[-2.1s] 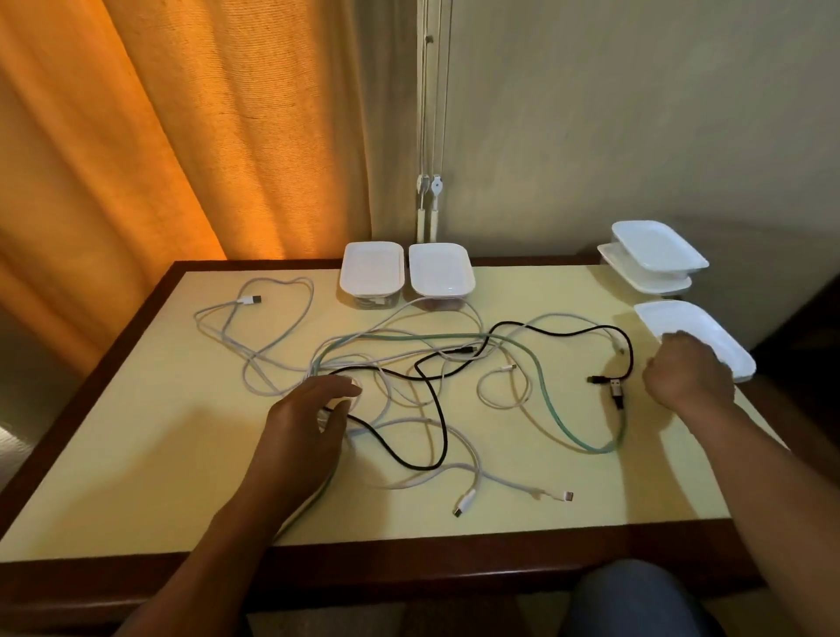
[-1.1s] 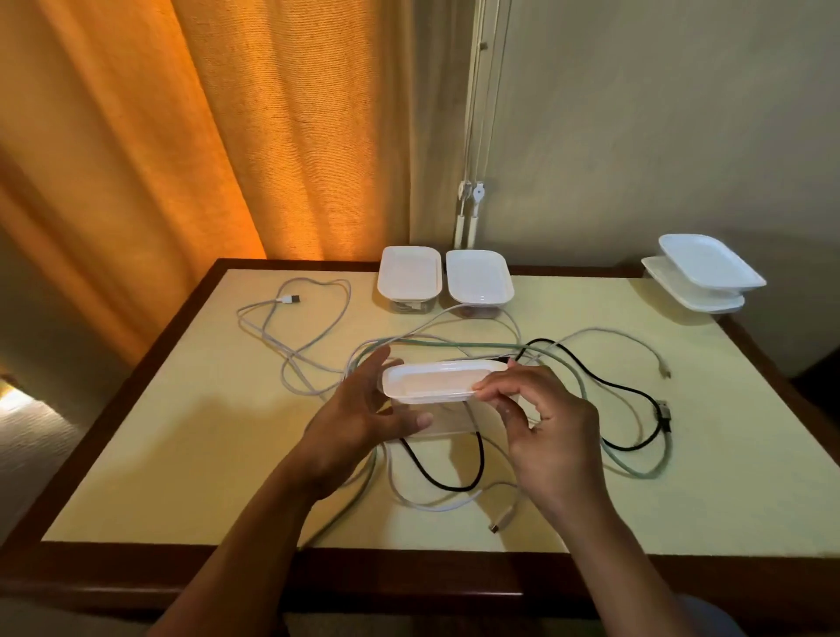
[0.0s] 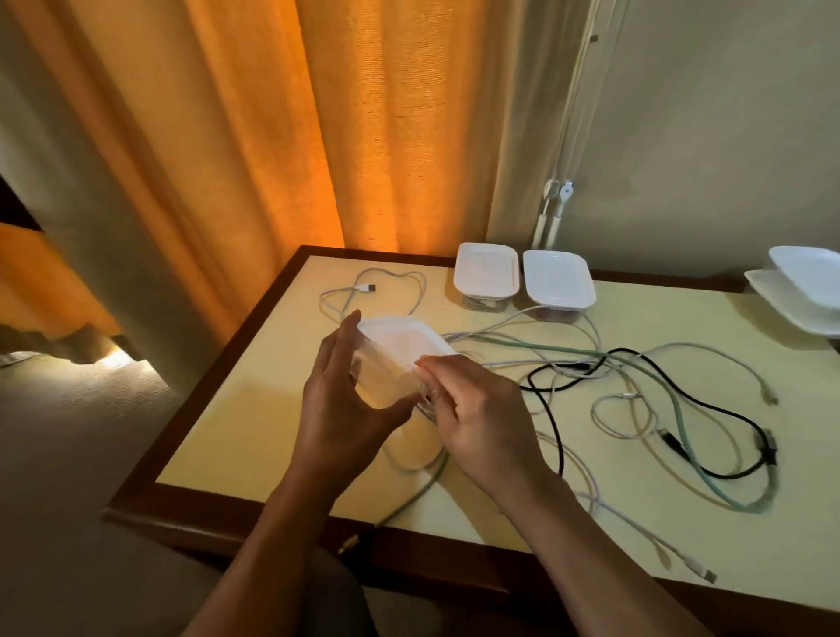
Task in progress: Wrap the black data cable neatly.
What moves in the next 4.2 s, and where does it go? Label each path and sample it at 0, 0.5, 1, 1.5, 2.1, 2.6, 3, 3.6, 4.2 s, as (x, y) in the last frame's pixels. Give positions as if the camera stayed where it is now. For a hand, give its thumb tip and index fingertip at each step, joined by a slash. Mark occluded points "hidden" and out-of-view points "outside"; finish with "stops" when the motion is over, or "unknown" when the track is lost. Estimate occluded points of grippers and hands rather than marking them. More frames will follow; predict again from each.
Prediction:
clear plastic container: (385, 377) (235, 453) (242, 438) (252, 410) stops
white container lid: (404, 340) (343, 340) (312, 346) stops
black data cable: (610, 355) (610, 355) (610, 355) (610, 355) (597, 367) (656, 325) (687, 290) (701, 243) outside
left hand: (417, 401)/(358, 314) (278, 488)/(191, 438) (283, 455)/(178, 420) (276, 420)/(189, 383) (368, 396)/(360, 376) (479, 378)/(468, 342) (569, 402)/(524, 322) (694, 183)/(660, 218) (635, 333)/(653, 297)
right hand: (428, 371)/(423, 361) (385, 332)/(365, 342) (354, 390)/(358, 397) (499, 455)/(492, 440) (595, 400)/(590, 407) (680, 335)/(664, 333) (736, 295)/(713, 294) (636, 326)/(647, 292) (772, 287)/(751, 290)

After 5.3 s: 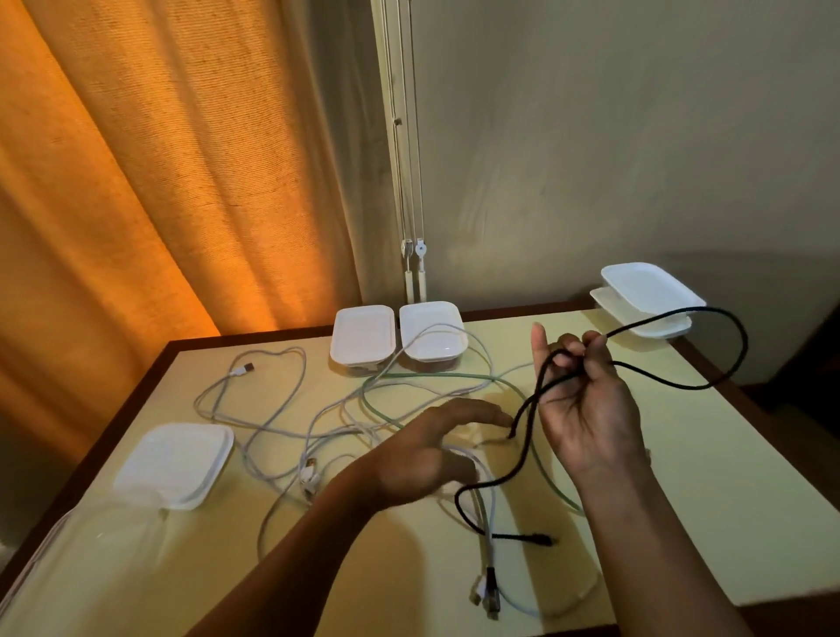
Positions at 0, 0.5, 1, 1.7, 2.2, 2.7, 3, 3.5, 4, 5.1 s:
black data cable: (604, 352) (568, 302) (499, 278) (481, 347) (430, 439) (408, 411) (408, 393) (386, 459) (422, 414) (375, 440)
left hand: (473, 476)/(508, 418) (449, 344)/(459, 350) (401, 268)/(413, 238) (432, 368)/(442, 389) (371, 391)/(373, 346) (362, 455)/(388, 449) (401, 469)/(420, 474) (350, 391)/(366, 360) (411, 495)/(429, 493) (384, 441)/(404, 423)
right hand: (587, 331)/(584, 335) (610, 333)/(600, 327) (499, 366)/(492, 414) (494, 354)/(482, 338) (400, 435)/(402, 452) (415, 407)/(415, 397) (423, 387)/(423, 376) (385, 467)/(392, 486) (431, 402)/(436, 391) (404, 475)/(403, 482)

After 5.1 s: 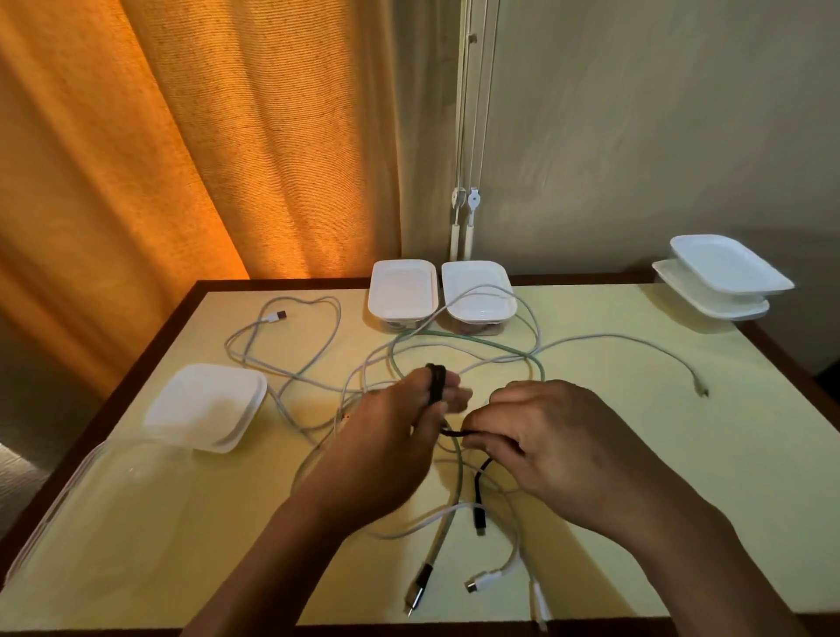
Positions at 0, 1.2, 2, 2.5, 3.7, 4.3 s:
black data cable: (440, 401) (423, 372) (473, 392) (432, 329) (487, 398) (498, 406)
left hand: (439, 403)/(462, 385) (413, 346)/(451, 347) (479, 396)/(504, 401) (424, 313)/(447, 280) (477, 405)/(495, 425) (471, 392)/(488, 380)
right hand: (468, 441)/(462, 449) (467, 407)/(475, 416) (502, 365)/(486, 356) (480, 382)/(471, 379) (518, 383)/(489, 373) (516, 379)/(493, 376)

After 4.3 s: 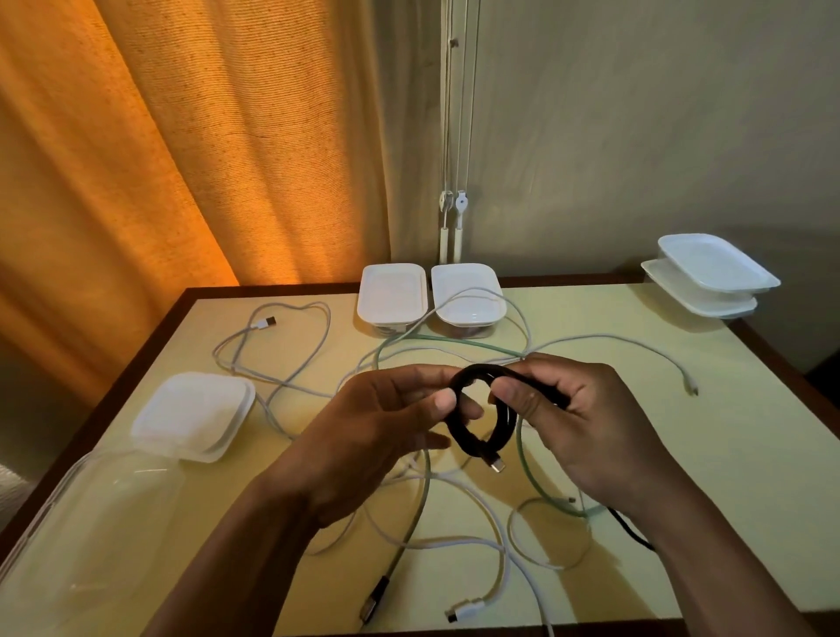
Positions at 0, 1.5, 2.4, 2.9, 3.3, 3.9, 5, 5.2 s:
black data cable: (482, 410) (453, 381) (377, 346) (430, 356) (463, 365) (485, 394) (475, 375) (465, 369)
left hand: (454, 396)/(473, 384) (426, 375)/(449, 376) (352, 353)/(372, 350) (406, 369)/(422, 356) (451, 381)/(462, 381) (455, 398)/(468, 414) (450, 393)/(467, 399) (441, 384)/(458, 393)
right hand: (498, 382)/(476, 379) (473, 368)/(460, 366) (580, 347)/(569, 323) (508, 385)/(491, 372) (486, 390)/(471, 379) (491, 374)/(477, 381) (477, 382)/(489, 343) (498, 375)/(501, 360)

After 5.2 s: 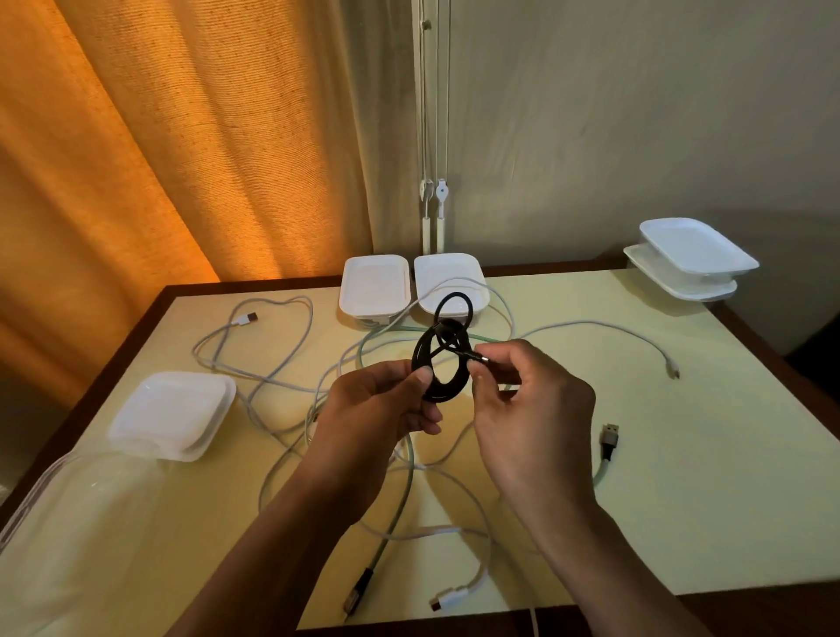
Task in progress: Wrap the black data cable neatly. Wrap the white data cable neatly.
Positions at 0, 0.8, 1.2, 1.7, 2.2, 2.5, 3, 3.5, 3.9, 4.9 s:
black data cable: (442, 359) (417, 362) (426, 361) (286, 376) (73, 514) (76, 545) (63, 564) stops
white data cable: (449, 529) (449, 529) (449, 529) (449, 529) (449, 529) (449, 529) (449, 529) (389, 517) (452, 358) outside
left hand: (420, 375)/(438, 383) (399, 378)/(419, 374) (408, 384)/(427, 373) (281, 403)/(294, 387) (43, 527)/(41, 507) (17, 560)/(23, 548) outside (296, 455)/(320, 429) (382, 419)/(394, 407) outside
right hand: (476, 364)/(478, 348) (513, 365)/(509, 363) (439, 392)/(444, 363) (311, 391)/(294, 372) (96, 506)/(110, 482) (113, 512)/(108, 512) (98, 514)/(88, 496) (372, 541)/(375, 518) (485, 365)/(464, 364) (499, 147)/(510, 82)

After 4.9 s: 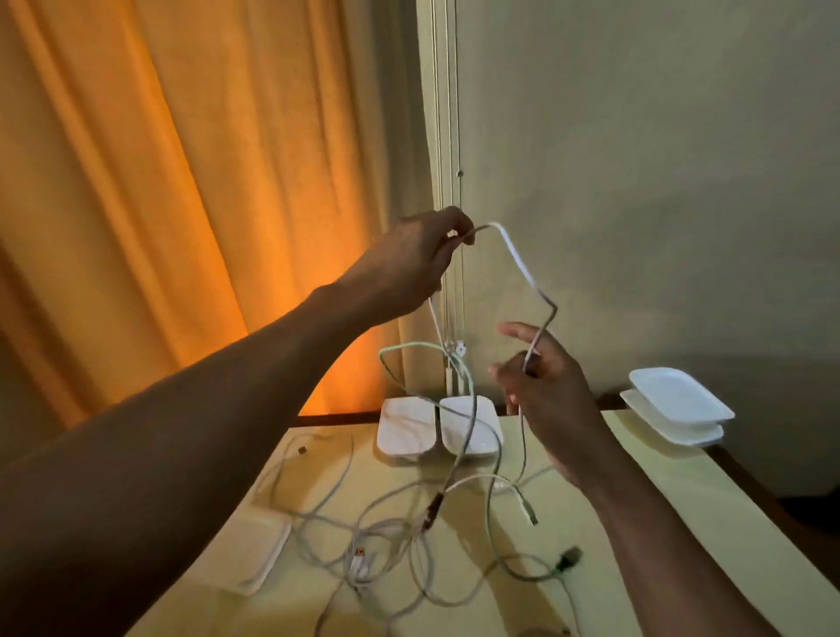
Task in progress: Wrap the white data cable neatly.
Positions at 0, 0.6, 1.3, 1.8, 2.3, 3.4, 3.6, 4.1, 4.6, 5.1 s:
white data cable: (518, 263) (549, 155) (483, 258) (491, 277) (528, 294) (447, 481) (447, 485) (414, 517) (409, 525) (462, 536)
left hand: (456, 236)/(466, 243) (451, 307)/(450, 261) (406, 241)/(427, 238) (426, 228)/(460, 245) (439, 426)/(452, 456) (441, 503)/(457, 533) (447, 506)/(475, 509) (392, 457)/(397, 431) (391, 457)/(405, 435) (448, 511)/(466, 550)
right hand: (489, 368)/(494, 330) (517, 173)/(501, 193) (477, 295)/(484, 304) (403, 383)/(398, 386) (541, 236)/(521, 235) (472, 485)/(464, 441) (466, 489)/(450, 485) (430, 542)/(427, 546) (423, 559)/(426, 571) (486, 510)/(493, 500)

